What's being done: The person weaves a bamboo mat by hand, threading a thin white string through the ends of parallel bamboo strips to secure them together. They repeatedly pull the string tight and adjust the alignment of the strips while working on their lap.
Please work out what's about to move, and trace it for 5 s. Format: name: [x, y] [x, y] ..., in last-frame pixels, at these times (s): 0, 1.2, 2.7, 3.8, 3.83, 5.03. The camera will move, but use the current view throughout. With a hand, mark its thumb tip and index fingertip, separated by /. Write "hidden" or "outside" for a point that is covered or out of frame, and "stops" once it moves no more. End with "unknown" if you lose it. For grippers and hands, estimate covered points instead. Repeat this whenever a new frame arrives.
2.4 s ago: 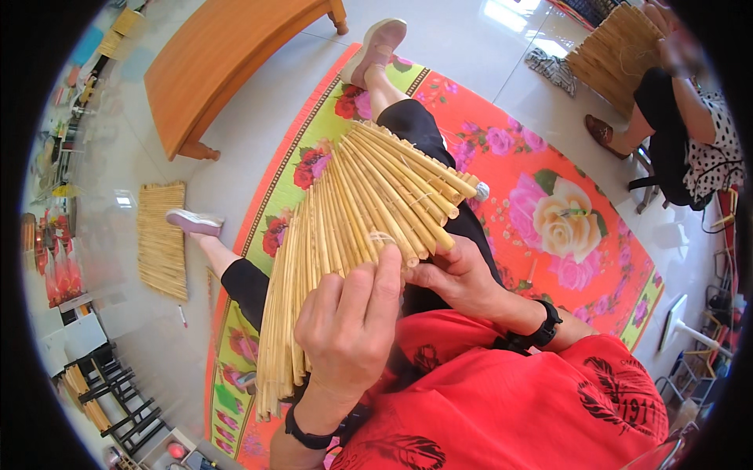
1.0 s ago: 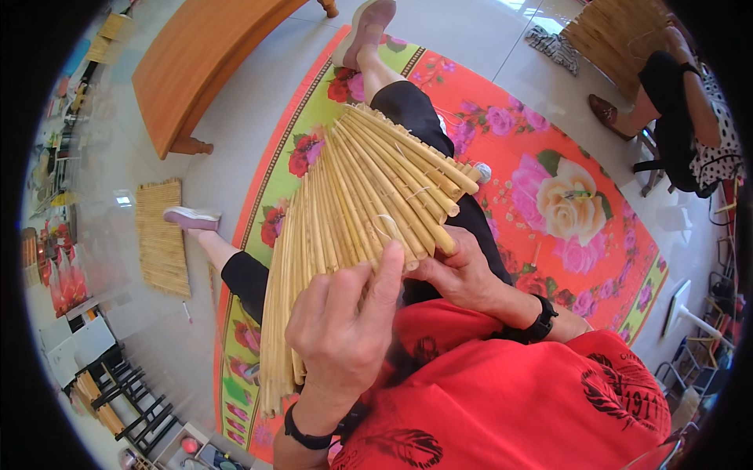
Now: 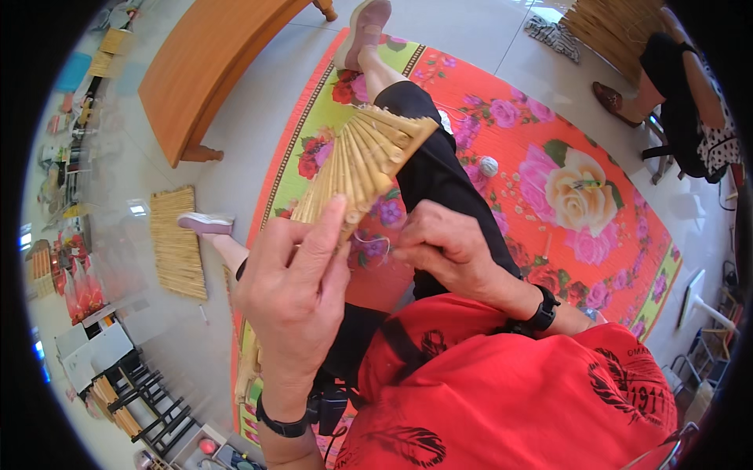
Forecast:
bamboo strip mat: [335, 188] [331, 183] [259, 159] [249, 155] [249, 155] [332, 209]
thin white string: [379, 244] [376, 235] [237, 160] [230, 154] [231, 154] hidden
metal sewing needle: hidden [432, 218] [234, 183] [221, 179] [221, 179] hidden
left hand: [335, 250]/[338, 202] [348, 262]/[354, 256] [219, 200]/[194, 167] [213, 199]/[188, 172] [213, 200]/[188, 172] [368, 277]/[369, 257]
right hand: [393, 259]/[400, 252] [408, 226]/[421, 217] [250, 199]/[262, 194] [253, 200]/[228, 179] [253, 199]/[229, 179] [410, 258]/[388, 254]

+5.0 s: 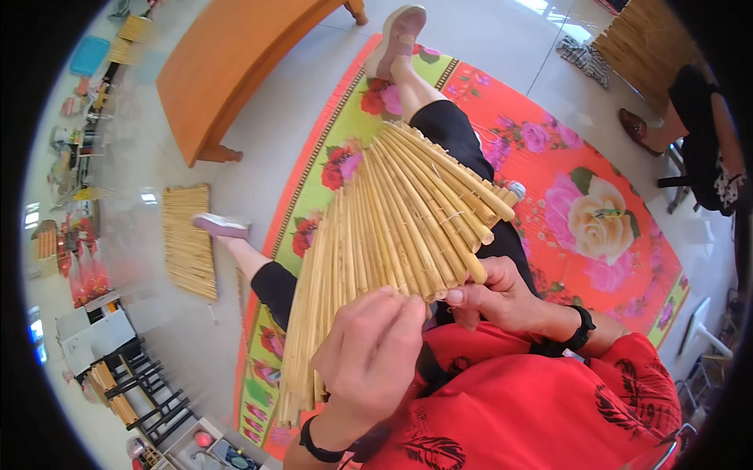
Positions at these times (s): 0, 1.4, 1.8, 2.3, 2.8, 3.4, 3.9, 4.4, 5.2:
bamboo strip mat: [374, 241] [376, 244] [374, 241] [374, 242] [380, 243] [382, 242] [382, 242] [374, 256] [367, 271]
left hand: [408, 314]/[416, 300] [420, 318]/[424, 309] [416, 320]/[428, 299] [423, 324]/[437, 303] [427, 322]/[438, 299] [429, 324]/[441, 301] [425, 322]/[440, 298] [434, 328]/[444, 296] [441, 333]/[448, 307]
right hand: [449, 295]/[427, 290] [454, 302]/[436, 300] [450, 306]/[421, 284] [440, 293]/[431, 290] [453, 293]/[438, 286] [453, 287]/[443, 289] [457, 287]/[444, 282] [476, 273]/[440, 259] [472, 280]/[447, 281]

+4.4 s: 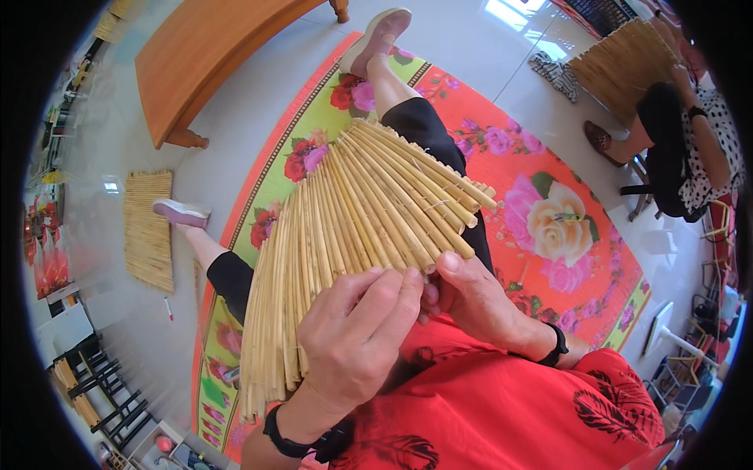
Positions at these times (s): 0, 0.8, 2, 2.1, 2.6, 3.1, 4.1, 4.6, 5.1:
bamboo strip mat: [339, 233] [330, 249] [310, 292] [307, 293] [305, 300] [314, 296] [315, 292] [322, 291] [325, 289]
thin white string: hidden hidden hidden hidden hidden hidden [356, 350] [377, 346] [383, 346]
left hand: [399, 308]/[410, 273] [406, 314]/[413, 285] [370, 367]/[381, 351] [368, 368]/[379, 352] [360, 378]/[375, 362] [364, 378]/[379, 361] [377, 346]/[371, 337] stops
right hand: [441, 251]/[403, 242] [436, 261]/[410, 265] [387, 338]/[384, 324] [385, 340]/[384, 328] [373, 335]/[384, 329] [349, 317]/[367, 320] [357, 325]/[365, 316] [359, 316]/[367, 312] [362, 312]/[369, 313]

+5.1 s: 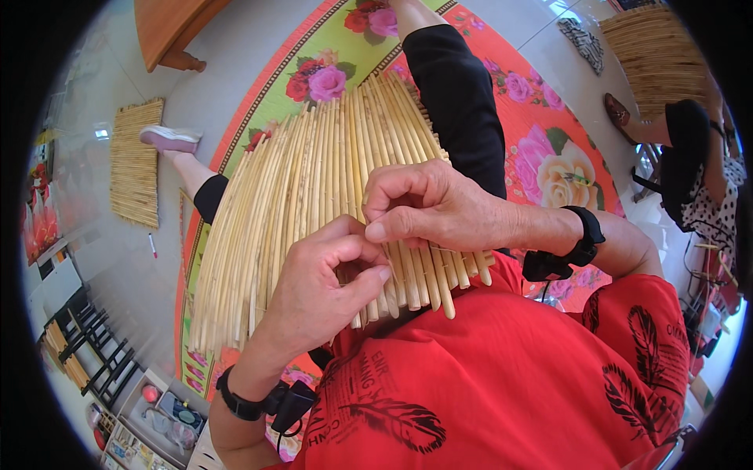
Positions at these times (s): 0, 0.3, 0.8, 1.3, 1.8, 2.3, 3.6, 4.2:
thin white string: [392, 276] [388, 274] [392, 266] [392, 266] [394, 266] [394, 266] [379, 260] [422, 214]
metal sewing needle: [366, 220] [365, 225] [371, 217] [375, 214] [378, 215] [379, 215] [418, 174] [450, 178]
left hand: [379, 272]/[379, 266] [374, 267]/[371, 262] [379, 269]/[380, 260] [382, 266]/[383, 259] [382, 264]/[387, 257] [380, 262]/[386, 260] [341, 230]/[343, 221] [382, 298]/[395, 262]
right hand: [373, 231]/[380, 234] [375, 242]/[379, 232] [382, 234]/[389, 225] [387, 229]/[391, 224] [389, 229]/[393, 224] [389, 226]/[392, 224] [430, 150]/[431, 162] [476, 162]/[471, 172]

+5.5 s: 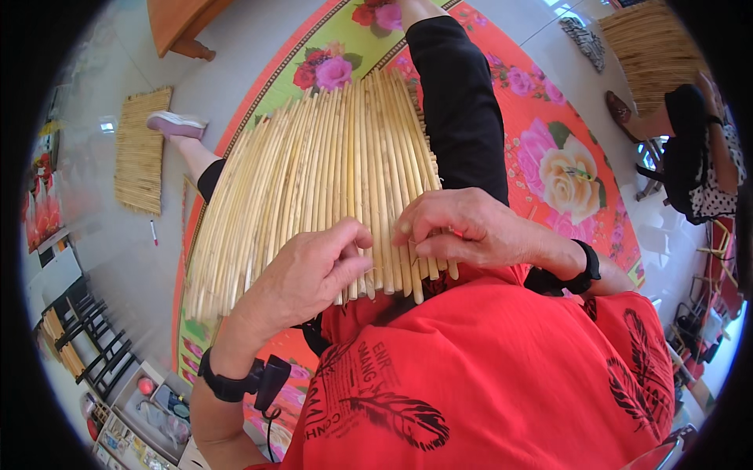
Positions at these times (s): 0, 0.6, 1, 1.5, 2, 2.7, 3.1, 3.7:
bamboo strip mat: [320, 197] [323, 194] [329, 193] [330, 188] [327, 190] [124, 122] [216, 118] [305, 129]
left hand: [362, 266]/[361, 250] [361, 272]/[358, 266] [358, 275]/[353, 265] [365, 241]/[362, 249] [350, 309]/[361, 264] [90, 289]/[79, 266] [153, 280]/[152, 257] [185, 202]/[195, 193]
right hand: [422, 251]/[423, 243] [418, 276]/[417, 262] [422, 274]/[417, 261] [420, 274]/[422, 259] [455, 165]/[453, 176] [465, 139]/[460, 148] [455, 155]/[458, 162] [461, 229]/[464, 229]

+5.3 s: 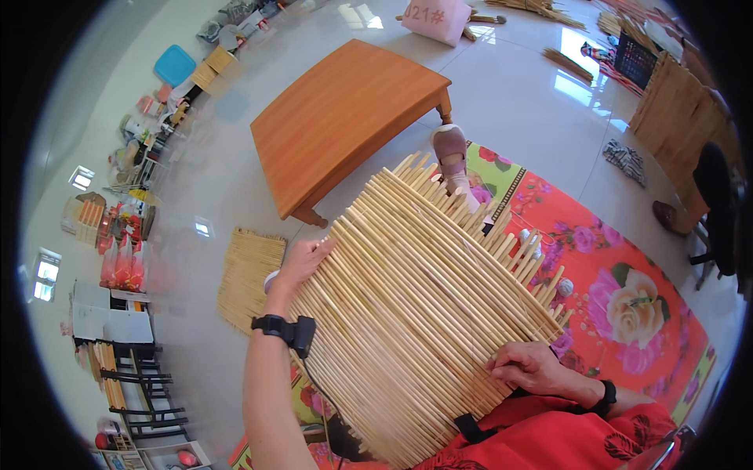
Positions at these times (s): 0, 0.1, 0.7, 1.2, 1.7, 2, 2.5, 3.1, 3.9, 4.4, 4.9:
bamboo strip mat: [412, 305] [412, 301] [405, 304] [409, 313] [405, 317] [406, 312] [396, 312] [385, 314] [390, 311] [385, 306] [383, 304]
left hand: [333, 241]/[324, 259] [334, 245]/[331, 255] [334, 244]/[336, 250] [338, 242]/[336, 252] [346, 234]/[338, 247] [358, 204]/[350, 228] [369, 197]/[356, 218] [359, 294]/[337, 255] [329, 213]/[329, 225] [328, 213]/[326, 226] [338, 194]/[331, 222]
right hand: [494, 376]/[496, 370] [495, 374]/[497, 369] [447, 333]/[451, 325] [383, 248]/[387, 245] [381, 244]/[384, 246] [380, 246]/[383, 246] [377, 249]/[379, 245] [376, 239]/[383, 238] [374, 248]/[378, 245] stops

